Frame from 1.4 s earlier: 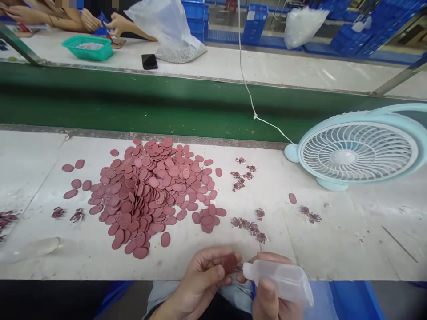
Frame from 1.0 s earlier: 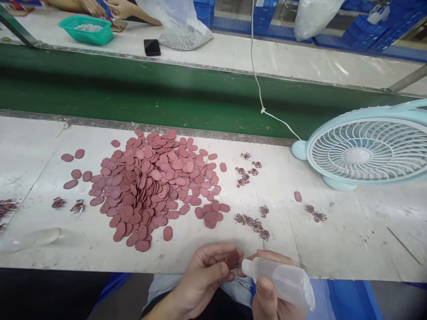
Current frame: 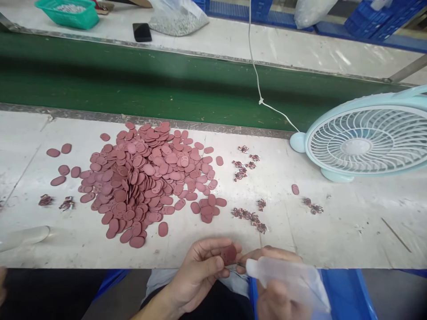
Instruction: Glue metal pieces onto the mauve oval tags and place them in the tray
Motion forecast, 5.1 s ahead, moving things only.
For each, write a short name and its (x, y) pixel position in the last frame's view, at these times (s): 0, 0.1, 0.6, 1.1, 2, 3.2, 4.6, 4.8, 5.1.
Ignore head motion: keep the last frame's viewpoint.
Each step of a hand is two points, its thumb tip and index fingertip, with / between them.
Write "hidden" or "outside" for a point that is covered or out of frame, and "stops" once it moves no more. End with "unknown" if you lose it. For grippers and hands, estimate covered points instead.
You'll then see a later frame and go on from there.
clear plastic glue bottle: (287, 279) (305, 255) (302, 224) stops
mauve oval tag: (228, 255) (227, 253) (225, 252) (219, 250) (229, 261) (234, 266) (274, 270) hidden hidden
small metal ornament: (261, 204) (261, 204) (261, 204) (265, 206) (235, 258) (239, 261) (271, 267) hidden hidden
mauve oval tag: hidden hidden hidden hidden hidden hidden hidden (200, 226) (192, 230)
left hand: (224, 260)/(228, 243) (223, 260)/(226, 242) (220, 258)/(225, 241) (215, 254)/(220, 239) (228, 269)/(224, 268) (234, 276)/(234, 276) unknown
right hand: (271, 278)/(265, 254) (312, 258)/(287, 243) (348, 248)/(318, 227) (267, 215)/(262, 207) (235, 267)/(227, 259) (241, 273)/(236, 263) (273, 268)/(272, 266) (268, 263)/(268, 260) (265, 260)/(266, 259)

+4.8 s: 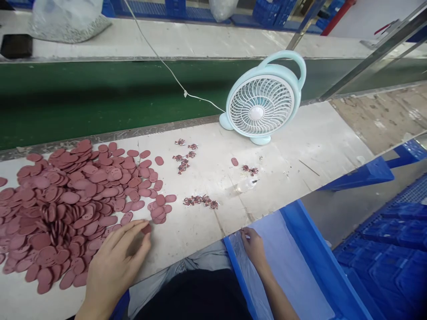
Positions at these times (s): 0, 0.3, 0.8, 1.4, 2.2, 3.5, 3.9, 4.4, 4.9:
clear plastic glue bottle: (242, 188) (242, 188) (242, 188) (220, 230) (208, 246) (228, 189) stops
mauve oval tag: (146, 228) (139, 237) (152, 250) (170, 249) (168, 248) (166, 241) (164, 243) (171, 246) (171, 247)
small metal ornament: (214, 204) (214, 204) (214, 204) (214, 204) (214, 204) (214, 204) (217, 206) (195, 238) (187, 245)
left hand: (150, 239)/(149, 225) (138, 245)/(141, 232) (145, 254)/(152, 241) (164, 253)/(172, 238) (161, 251)/(171, 235) (159, 244)/(168, 232) (159, 244)/(168, 233) (169, 256)/(172, 239) (170, 258)/(170, 240)
right hand: (240, 231)/(241, 228) (238, 229)/(239, 228) (263, 208)/(244, 213) (202, 236)/(202, 224) (187, 250)/(193, 231) (250, 189)/(233, 186) (213, 209)/(213, 205) (182, 245)/(181, 239) (177, 255)/(173, 251)

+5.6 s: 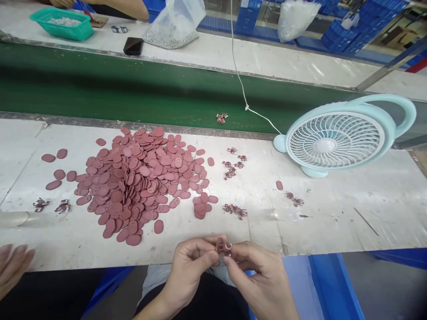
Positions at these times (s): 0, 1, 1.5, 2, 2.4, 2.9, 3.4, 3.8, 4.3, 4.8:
mauve oval tag: (222, 246) (186, 238) (173, 235) (190, 241) (210, 239) (213, 243) (225, 242) (285, 258) (272, 260) hidden
small metal ornament: (227, 249) (178, 245) (164, 242) (185, 250) (213, 243) (215, 245) (229, 242) (292, 258) (275, 259) hidden
bunch of small metal ornaments: (222, 117) (238, 114) (241, 123) (236, 161) (233, 168) (233, 168) (233, 168) hidden hidden hidden
left hand: (217, 252)/(216, 258) (178, 241)/(183, 232) (166, 235)/(173, 228) (185, 241)/(188, 236) (208, 243)/(206, 242) (210, 248)/(209, 252) (213, 243)/(218, 244) (203, 212)/(202, 211) (202, 214)/(202, 201) (201, 226)/(201, 210)
right hand: (226, 258)/(221, 251) (230, 121)/(234, 115) (237, 120)/(240, 117) (240, 161)/(235, 160) (214, 249)/(210, 235) (215, 252)/(209, 249) (231, 249)/(225, 245) (289, 265)/(286, 259) (271, 260)/(271, 259) (263, 256)/(266, 254)

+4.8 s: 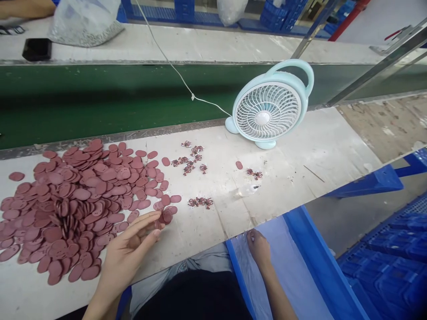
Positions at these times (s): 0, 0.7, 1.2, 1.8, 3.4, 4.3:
clear plastic glue bottle: (244, 191) (244, 191) (246, 196) (222, 223) (224, 244) (236, 225)
mauve oval tag: (162, 219) (165, 246) (177, 245) (174, 244) stops
left hand: (159, 231)/(158, 215) (159, 246)/(164, 235) (171, 249)/(176, 234) (170, 246)/(176, 229) (168, 250)/(182, 238) (168, 248)/(180, 236)
right hand: (246, 233)/(248, 230) (271, 211)/(252, 211) (249, 190)/(236, 190) (209, 226)/(206, 219) (200, 249)/(204, 230) (226, 224)/(213, 219)

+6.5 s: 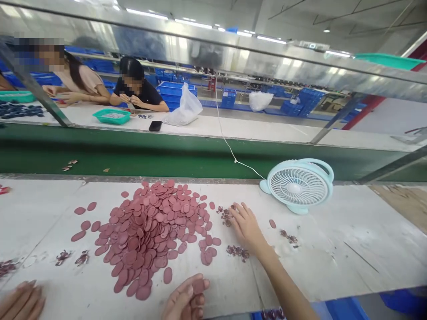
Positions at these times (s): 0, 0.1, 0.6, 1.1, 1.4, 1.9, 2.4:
mauve oval tag: (198, 286) (200, 286) (217, 284) (220, 285) (225, 285) (226, 287) (229, 289)
small metal ornament: (245, 254) (245, 254) (255, 271) (253, 278) (241, 289) (230, 284) (232, 284)
left hand: (197, 285)/(200, 277) (199, 285)/(201, 277) (216, 283)/(218, 277) (217, 283)/(221, 275) (222, 288)/(225, 275) (225, 289)/(224, 282) (228, 289)/(227, 299)
right hand: (234, 221)/(229, 212) (243, 234)/(236, 227) (256, 274)/(251, 263) (255, 281)/(250, 280) (241, 291)/(236, 285) (230, 286)/(226, 283) (232, 283)/(230, 286)

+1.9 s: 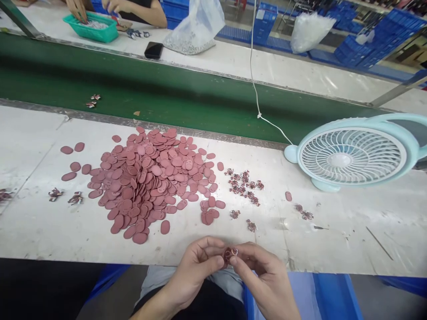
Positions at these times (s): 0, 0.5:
left hand: (225, 258)/(225, 250) (228, 258)/(226, 266)

